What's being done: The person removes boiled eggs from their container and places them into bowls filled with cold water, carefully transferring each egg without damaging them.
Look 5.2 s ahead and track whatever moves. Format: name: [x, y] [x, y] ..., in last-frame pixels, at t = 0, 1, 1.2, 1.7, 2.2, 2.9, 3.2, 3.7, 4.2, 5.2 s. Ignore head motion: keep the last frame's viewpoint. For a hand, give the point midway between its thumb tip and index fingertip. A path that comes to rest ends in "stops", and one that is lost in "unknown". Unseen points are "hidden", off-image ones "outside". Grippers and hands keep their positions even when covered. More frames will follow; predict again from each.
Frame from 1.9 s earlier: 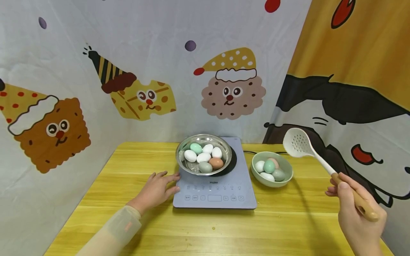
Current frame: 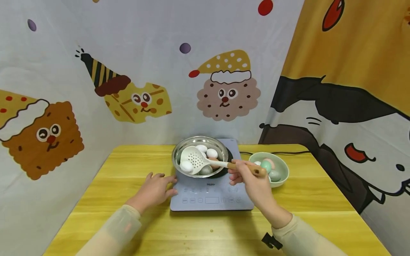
white slotted spoon with wooden handle: [217, 164] [270, 157] [296, 160] [321, 173] [322, 172] [328, 169] [326, 163] [241, 152] [209, 157] [223, 166]
white egg: [186, 166] [230, 149] [254, 150] [279, 157] [282, 159] [279, 165] stops
mint green egg: [193, 153] [193, 153] [193, 153] [193, 153] [193, 153] [193, 153] [193, 153] [193, 153] [193, 153] [191, 167]
right hand: [234, 163] [297, 155] [325, 158] [355, 174] [355, 175] [353, 174] [347, 174] [258, 165] [212, 170] [240, 170]

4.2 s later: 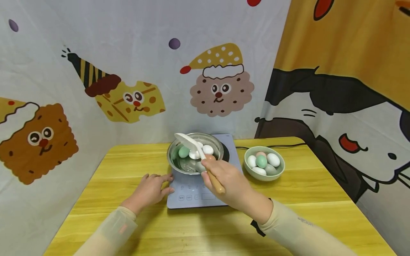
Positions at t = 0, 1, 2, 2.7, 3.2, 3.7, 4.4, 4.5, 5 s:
white slotted spoon with wooden handle: [202, 155] [216, 163] [282, 156] [306, 161] [311, 153] [237, 151] [217, 161] [218, 159] [220, 158]
mint green egg: [183, 151] [185, 166] [242, 145] [267, 151] stops
grey egg: [202, 166] [202, 166] [202, 166] [202, 166] [202, 166] [202, 166] [190, 167] [187, 167] [182, 161]
right hand: [204, 168] [234, 167] [309, 156] [329, 165] [329, 162] [259, 165] [235, 170] [236, 166] [243, 152]

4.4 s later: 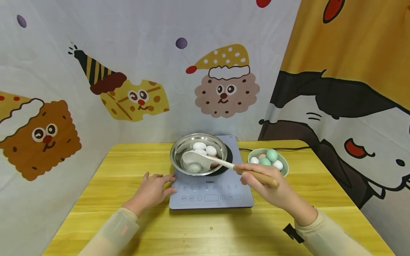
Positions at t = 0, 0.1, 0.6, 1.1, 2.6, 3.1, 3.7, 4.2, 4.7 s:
white slotted spoon with wooden handle: [223, 163] [223, 161] [225, 160] [276, 154] [313, 154] [233, 148] [213, 158] [222, 162] [233, 156]
grey egg: [194, 168] [191, 167] [185, 161] [232, 144] [277, 172] stops
white egg: [200, 152] [200, 152] [200, 152] [200, 152] [200, 152] [200, 152] [185, 161] [184, 164] [195, 147]
right hand: [241, 172] [241, 168] [248, 154] [306, 154] [335, 170] [246, 163] [225, 171] [241, 163] [260, 155]

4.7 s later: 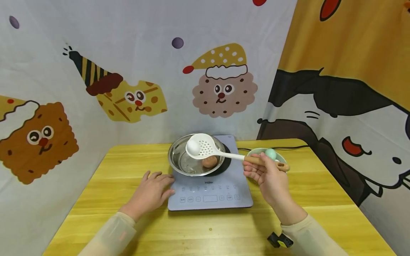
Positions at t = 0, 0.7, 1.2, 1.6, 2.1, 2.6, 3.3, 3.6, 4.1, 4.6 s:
white slotted spoon with wooden handle: [231, 156] [284, 176] [280, 183] [275, 186] [278, 184] [277, 183] [231, 149] [218, 149] [210, 154] [211, 166]
white egg: [193, 147] [243, 155] [252, 156] [249, 156] [258, 158] [254, 156] hidden hidden hidden hidden
white egg: [198, 147] [198, 147] [198, 147] [198, 147] [198, 147] [198, 147] [198, 147] [198, 147] [185, 153] [183, 164]
right hand: [258, 154] [314, 178] [302, 192] [293, 200] [301, 189] [305, 189] [242, 167] [223, 164] [218, 172] [223, 182]

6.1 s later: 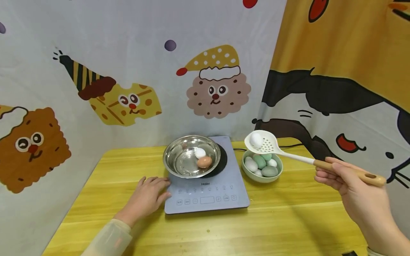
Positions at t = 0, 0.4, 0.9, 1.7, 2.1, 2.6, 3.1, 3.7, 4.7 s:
white slotted spoon with wooden handle: [299, 158] [328, 175] [324, 175] [273, 150] [230, 152] [217, 161] [217, 162] [240, 163] [266, 173]
white egg: [256, 140] [283, 155] [281, 159] [274, 163] stops
brown egg: [204, 162] [204, 162] [204, 162] [204, 162] [204, 162] [188, 170] [178, 168] [202, 146] [246, 149]
right hand: [329, 160] [361, 181] [349, 184] [302, 164] [246, 168] [236, 171] [238, 160] [265, 167] [292, 180]

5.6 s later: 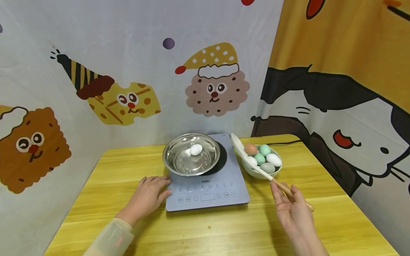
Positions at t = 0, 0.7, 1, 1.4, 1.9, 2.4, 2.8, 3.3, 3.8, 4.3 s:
white slotted spoon with wooden handle: [265, 174] [255, 152] [224, 142] [209, 154] [212, 162] [227, 151] [279, 149] [314, 161] [312, 161] [313, 158]
white egg: [195, 149] [195, 149] [195, 149] [181, 156] [180, 166] [189, 149] [239, 141] [272, 148] [261, 149] [246, 150]
right hand: [291, 184] [275, 163] [236, 158] [220, 166] [231, 162] [253, 148] [307, 149] [342, 164] [334, 169] [336, 168]

